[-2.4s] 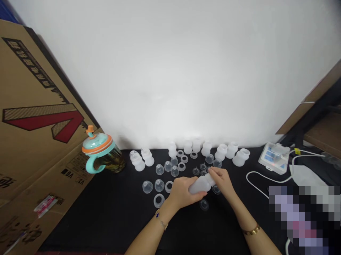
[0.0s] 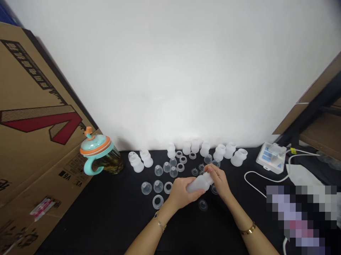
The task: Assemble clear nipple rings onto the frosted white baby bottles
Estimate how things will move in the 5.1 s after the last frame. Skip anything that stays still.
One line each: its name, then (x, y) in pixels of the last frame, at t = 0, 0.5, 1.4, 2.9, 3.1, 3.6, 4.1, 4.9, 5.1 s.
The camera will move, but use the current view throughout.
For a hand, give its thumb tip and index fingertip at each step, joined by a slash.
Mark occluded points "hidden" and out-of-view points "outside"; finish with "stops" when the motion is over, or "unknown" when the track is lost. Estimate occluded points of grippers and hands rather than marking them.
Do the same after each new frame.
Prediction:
frosted white baby bottle with nipple ring: (199, 184) (199, 186) (200, 183) (199, 183) (198, 182) (198, 182) (193, 174) (188, 171) (188, 172)
left hand: (203, 191)/(201, 185) (204, 190)/(200, 192) (204, 190)/(201, 183) (202, 190)/(197, 176) (203, 190)/(197, 176) (203, 190)/(198, 177) (196, 177)/(194, 172) (192, 177)/(188, 166) (192, 178)/(190, 167)
right hand: (208, 167)/(205, 174) (205, 178)/(204, 176) (202, 170)/(205, 175) (204, 170)/(203, 174) (204, 170)/(203, 174) (204, 169)/(205, 175) (216, 165)/(217, 154) (195, 179)/(192, 166) (195, 179)/(192, 168)

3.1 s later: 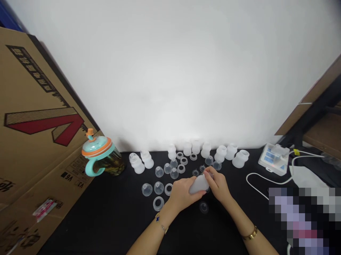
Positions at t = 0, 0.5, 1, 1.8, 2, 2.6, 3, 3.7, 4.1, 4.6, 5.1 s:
frosted white baby bottle with nipple ring: (199, 184) (199, 184) (193, 175) (188, 172) (189, 174) (189, 175) (190, 175) (190, 175) (190, 175) (190, 174) (188, 173)
left hand: (204, 192)/(198, 178) (204, 192)/(198, 179) (196, 178)/(194, 173) (193, 178)/(189, 167) (193, 179)/(191, 169) (194, 181)/(192, 170) (193, 181)/(191, 170) (193, 181)/(190, 171) (193, 182)/(191, 171) (195, 179)/(191, 171) (189, 170)/(192, 170)
right hand: (205, 172)/(204, 175) (204, 171)/(206, 177) (217, 167)/(218, 156) (196, 181)/(193, 167) (196, 181)/(193, 169) (197, 180)/(194, 172) (215, 164)/(215, 157) (217, 164)/(219, 160) (219, 160)/(217, 158) (219, 158)/(216, 162) (214, 161)/(211, 164)

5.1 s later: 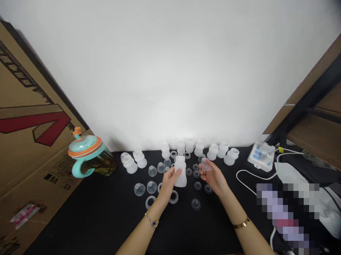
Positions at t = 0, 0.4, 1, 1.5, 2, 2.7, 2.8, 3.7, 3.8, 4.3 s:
left hand: (182, 169)/(184, 169) (179, 168)/(182, 166) (178, 167)/(181, 163) (179, 167)/(181, 163) (179, 167)/(181, 163) (177, 166)/(181, 164) (176, 165)/(180, 164) (175, 165)/(177, 165) stops
right hand: (206, 159)/(203, 163) (207, 159)/(199, 160) (205, 160)/(200, 161) (202, 164)/(200, 160) (201, 164)/(199, 159) (204, 164)/(200, 164) (202, 166)/(200, 164) (208, 160)/(200, 163) (208, 159)/(199, 161) (204, 161)/(200, 159)

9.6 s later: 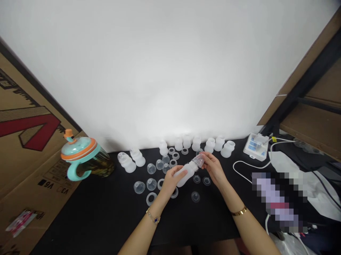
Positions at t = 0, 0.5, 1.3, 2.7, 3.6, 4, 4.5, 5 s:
right hand: (203, 154)/(200, 154) (201, 156)/(199, 154) (201, 157)/(199, 154) (202, 156)/(197, 154) (201, 156)/(195, 155) (201, 156)/(191, 159) (201, 156)/(190, 160) (201, 156)/(187, 162)

